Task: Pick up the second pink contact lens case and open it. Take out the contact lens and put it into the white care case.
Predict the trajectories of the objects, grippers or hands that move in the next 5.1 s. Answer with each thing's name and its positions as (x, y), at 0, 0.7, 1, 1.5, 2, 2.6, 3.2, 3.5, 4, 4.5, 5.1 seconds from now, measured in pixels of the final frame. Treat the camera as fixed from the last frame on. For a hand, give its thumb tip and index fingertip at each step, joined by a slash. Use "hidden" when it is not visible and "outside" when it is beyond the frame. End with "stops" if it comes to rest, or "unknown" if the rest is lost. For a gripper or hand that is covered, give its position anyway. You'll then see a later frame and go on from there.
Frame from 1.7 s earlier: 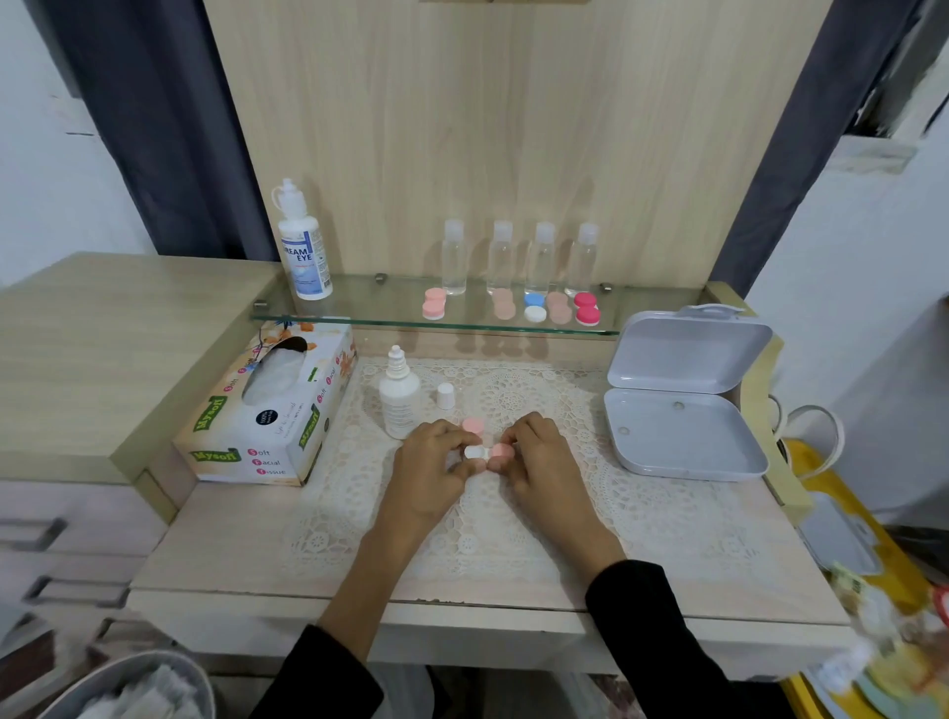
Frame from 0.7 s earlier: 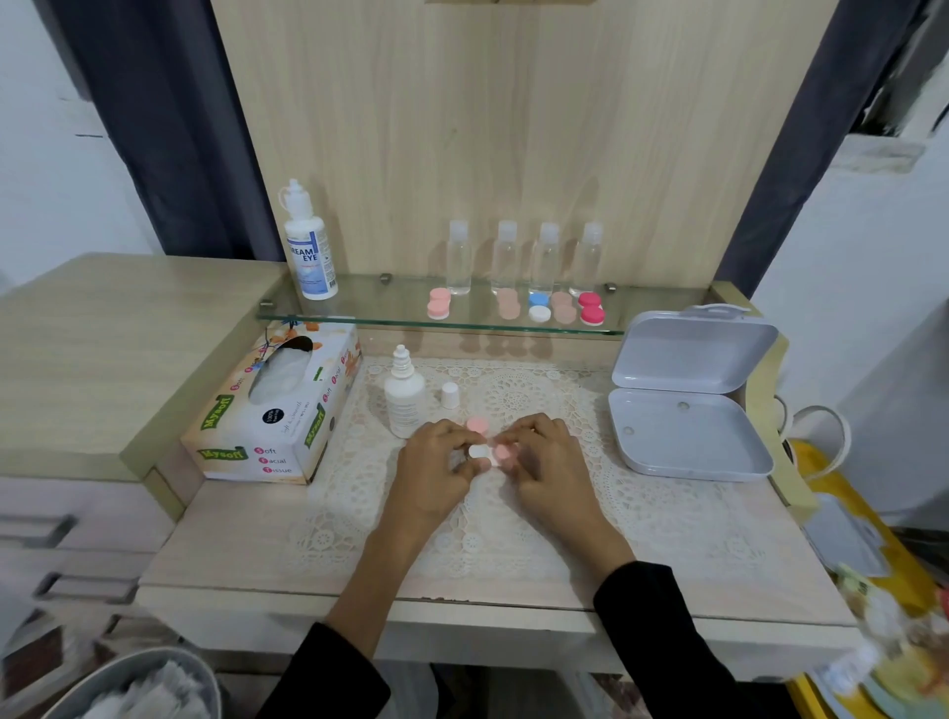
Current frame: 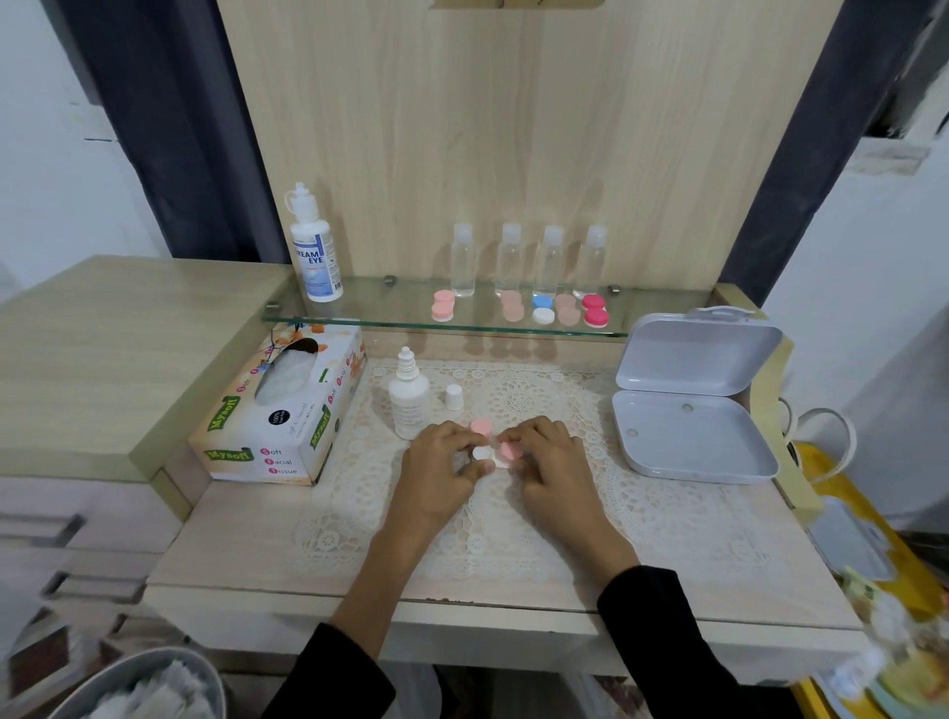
white contact lens case base: (494, 455) (497, 456) (498, 455) (499, 454) (508, 449) (638, 415) (653, 419) (623, 406) (514, 465) stops
pink lens case lid: (510, 449) (506, 425) stops
left hand: (494, 459)/(488, 436) (494, 459)/(487, 437) (495, 460)/(488, 437) (485, 460)/(476, 424) (486, 457)/(474, 417) (486, 458)/(475, 421) (486, 458)/(475, 421) (485, 458)/(475, 421) (475, 459)/(479, 430) (497, 473)/(493, 446) (495, 472)/(493, 446)
right hand: (517, 464)/(496, 442) (514, 430)/(503, 405) (497, 461)/(501, 440) (503, 461)/(503, 443) (512, 464)/(513, 447) (639, 429)/(646, 416) (669, 442)/(660, 423) (630, 418)/(639, 402) (524, 471)/(523, 456) (523, 482)/(522, 448) (527, 478)/(524, 454)

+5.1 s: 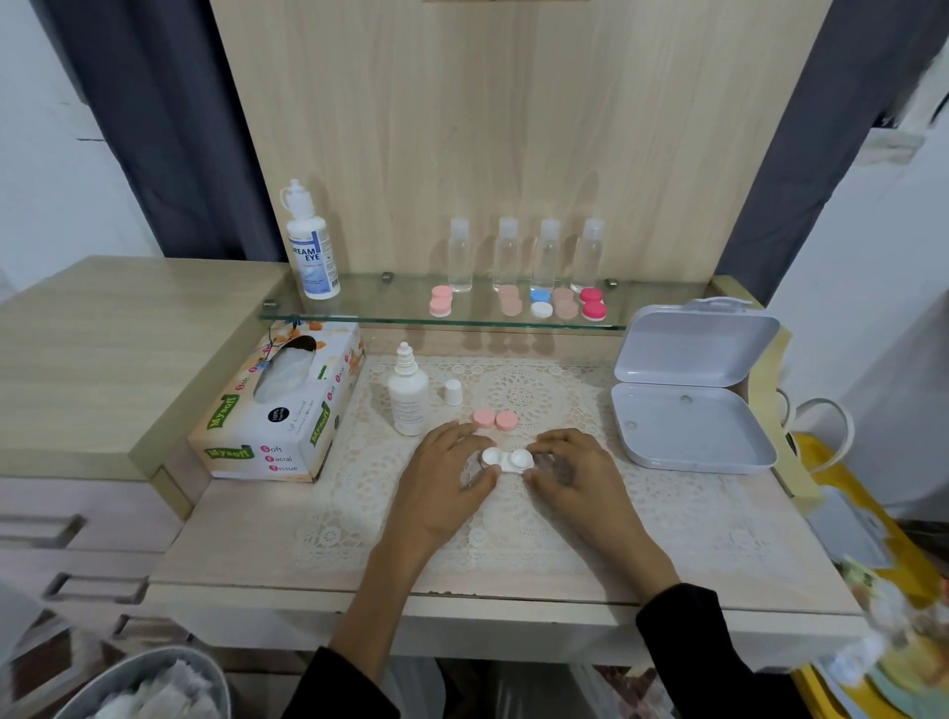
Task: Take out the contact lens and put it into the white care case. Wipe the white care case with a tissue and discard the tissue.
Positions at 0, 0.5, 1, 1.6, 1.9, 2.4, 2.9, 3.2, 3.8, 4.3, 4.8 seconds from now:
white tissue: (283, 374) (283, 374) (283, 374) (299, 363) (296, 354) (284, 331) (330, 380) (452, 440) (455, 451) (462, 439) (480, 456)
left hand: (495, 466)/(493, 440) (441, 434)/(453, 417) (281, 369)/(294, 354) (280, 360)/(291, 365) (267, 350)/(277, 341) (242, 309)/(250, 310) (307, 355)/(323, 340) (447, 445)/(455, 399) (431, 420)/(451, 426) (459, 446)/(461, 411) (482, 455)/(491, 441)
right hand: (527, 472)/(524, 448) (537, 466)/(538, 428) (538, 469)/(538, 434) (536, 471)/(534, 436) (535, 470)/(534, 435) (537, 470)/(535, 434) (536, 468)/(533, 432) (535, 470)/(532, 436) (536, 468)/(531, 435) (537, 470)/(530, 437) (521, 472)/(517, 444)

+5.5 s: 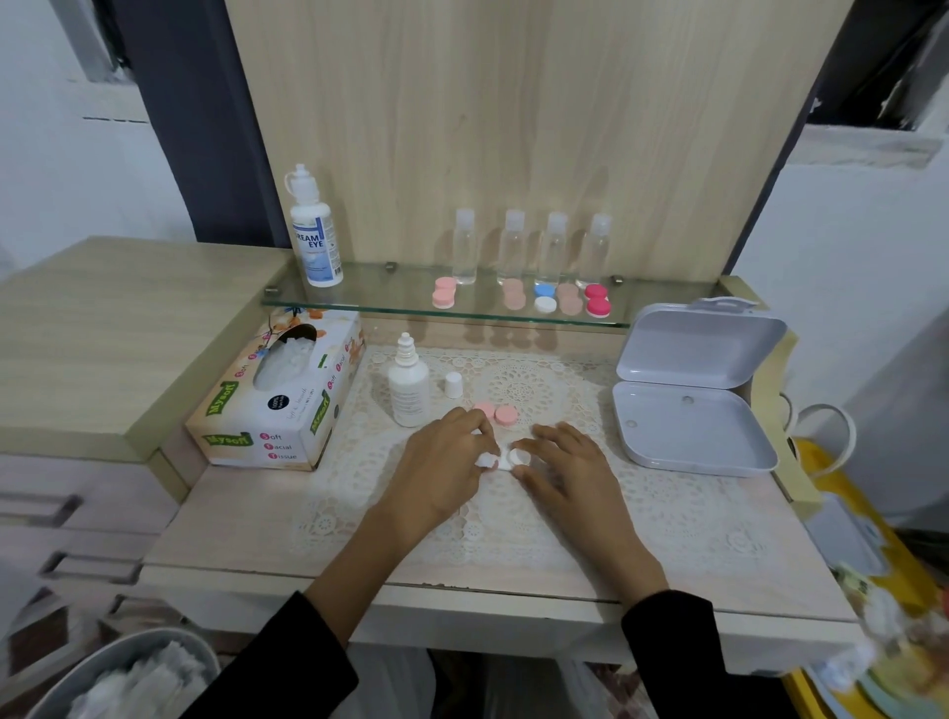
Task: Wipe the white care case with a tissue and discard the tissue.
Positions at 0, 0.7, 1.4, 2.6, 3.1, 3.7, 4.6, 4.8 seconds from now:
white tissue: (486, 460) (482, 444) (492, 460) (476, 445) (487, 470) (499, 465) (545, 457) (553, 464)
left hand: (483, 477)/(493, 465) (500, 439)/(495, 433) (488, 455)/(505, 440) (467, 442)/(485, 433) (501, 469)/(502, 457) (502, 467)/(512, 454) (499, 446)/(510, 428) (499, 456)/(495, 430)
right hand: (519, 466)/(515, 443) (520, 467)/(516, 443) (519, 466)/(516, 441) (520, 466)/(516, 443) (517, 464)/(516, 441) (517, 465)/(518, 440) (550, 439)/(541, 442) (552, 444)/(538, 429)

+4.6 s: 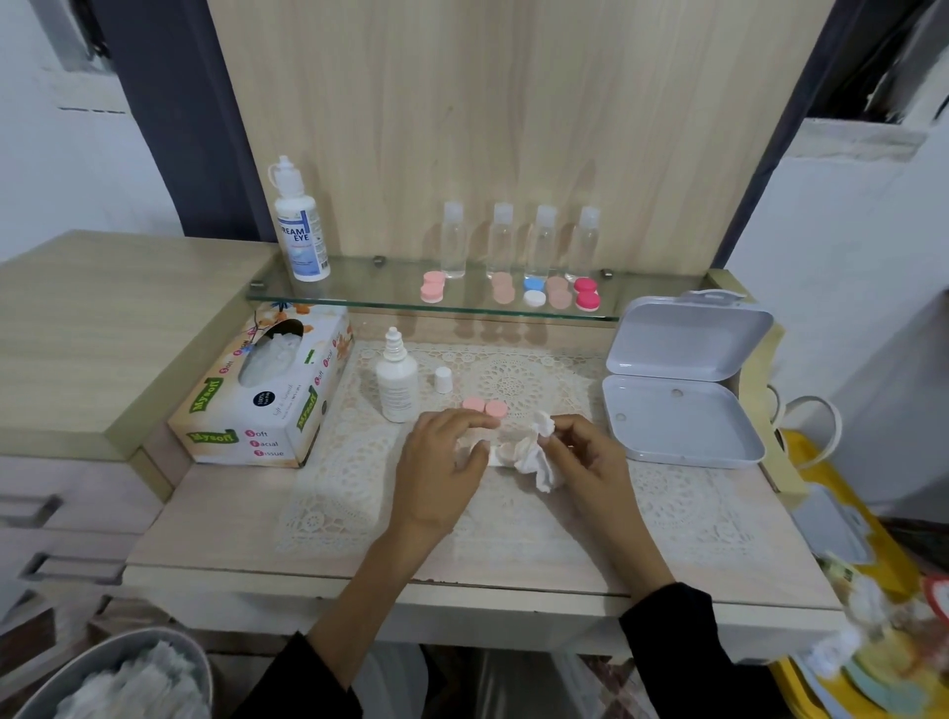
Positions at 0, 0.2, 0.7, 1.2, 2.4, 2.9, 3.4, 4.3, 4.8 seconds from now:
white tissue: (534, 451) (542, 458) (524, 453) (506, 441) (508, 445) (508, 456) (521, 457) (510, 452) (499, 468)
right hand: (539, 433)/(530, 436) (541, 438)/(527, 423) (516, 443)/(515, 441) (516, 442)/(513, 439) (508, 479)/(518, 480) (521, 460)/(509, 458) (520, 443)/(513, 446) (515, 447)/(503, 441) (499, 454)/(486, 447)

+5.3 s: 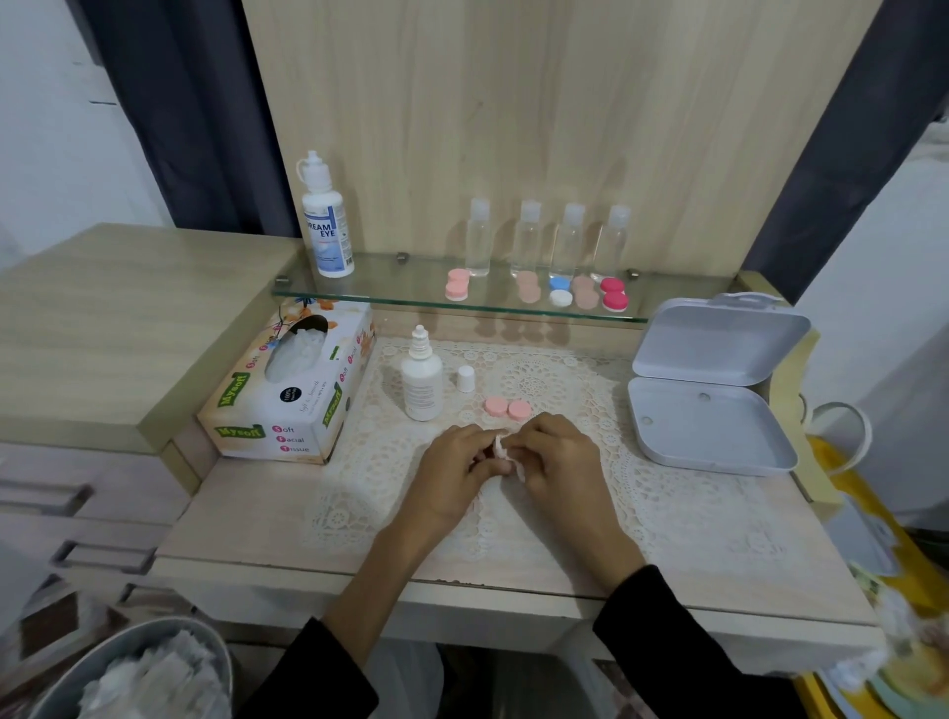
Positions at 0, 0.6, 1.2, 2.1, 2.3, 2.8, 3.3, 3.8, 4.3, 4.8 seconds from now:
white tissue: (516, 465) (534, 443) (517, 467) (521, 465) (530, 459) (543, 465) (549, 459) (543, 459) (549, 461) (493, 469)
left hand: (512, 459)/(514, 447) (513, 455)/(517, 425) (511, 456)/(512, 447) (511, 455)/(515, 440) (514, 452)/(511, 436) (514, 454)/(518, 431) (514, 454)/(520, 431) (498, 453)/(509, 436) (488, 463)/(511, 445) (413, 452)/(438, 442)
right hand: (518, 463)/(509, 453) (547, 463)/(533, 447) (514, 457)/(500, 449) (514, 461)/(503, 450) (535, 456)/(516, 441) (558, 469)/(539, 457) (562, 462)/(550, 456) (545, 456)/(537, 450) (548, 455)/(541, 449) (484, 456)/(478, 454)

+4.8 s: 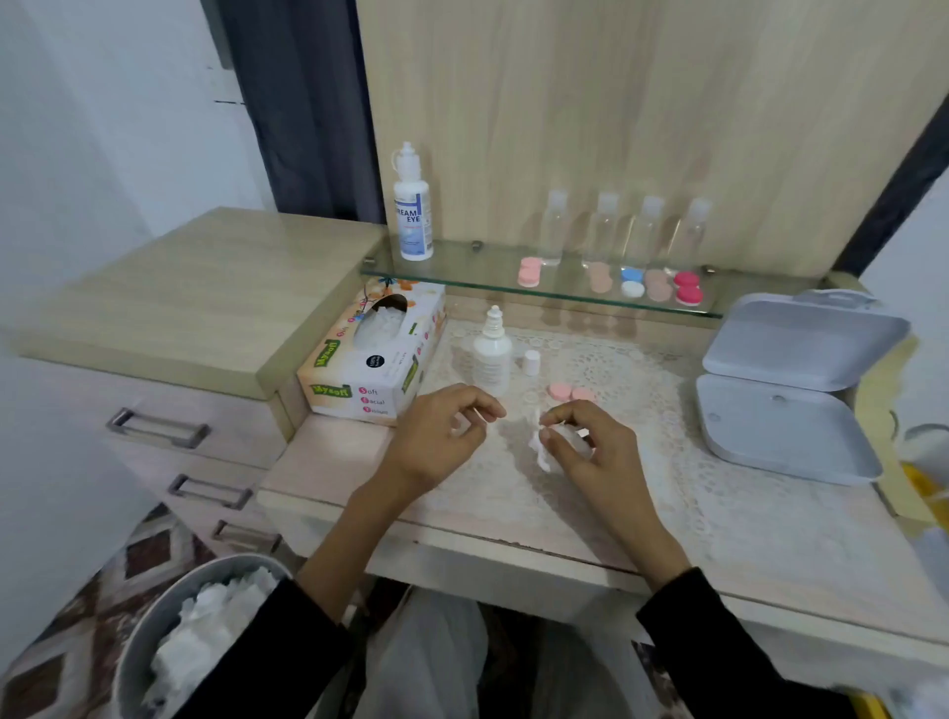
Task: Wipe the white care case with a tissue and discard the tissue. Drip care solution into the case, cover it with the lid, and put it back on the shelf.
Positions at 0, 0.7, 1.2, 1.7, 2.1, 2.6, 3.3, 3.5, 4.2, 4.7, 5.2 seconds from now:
white tissue: (553, 445) (219, 491) (142, 649) (142, 649) hidden hidden hidden hidden hidden hidden hidden
small white dropper bottle: (492, 356) (492, 356) (492, 356) (492, 356) (492, 356) (492, 356) (492, 356) (492, 356) (494, 397) (507, 403) (511, 402)
left hand: (478, 424)/(502, 416) (158, 476)/(177, 464) (49, 546)/(66, 532) (141, 499)/(160, 487) (298, 441)/(319, 436) (504, 437)/(518, 425) (502, 392)/(502, 373) (494, 376)/(455, 336) (481, 415)/(502, 369) (483, 422)/(512, 379) (478, 420)/(509, 385)
right hand: (545, 432)/(541, 428) (229, 482)/(219, 484) (136, 553)/(120, 545) (183, 518)/(167, 515) (348, 464)/(327, 460) (547, 444)/(537, 430) (570, 433)/(574, 423) stops

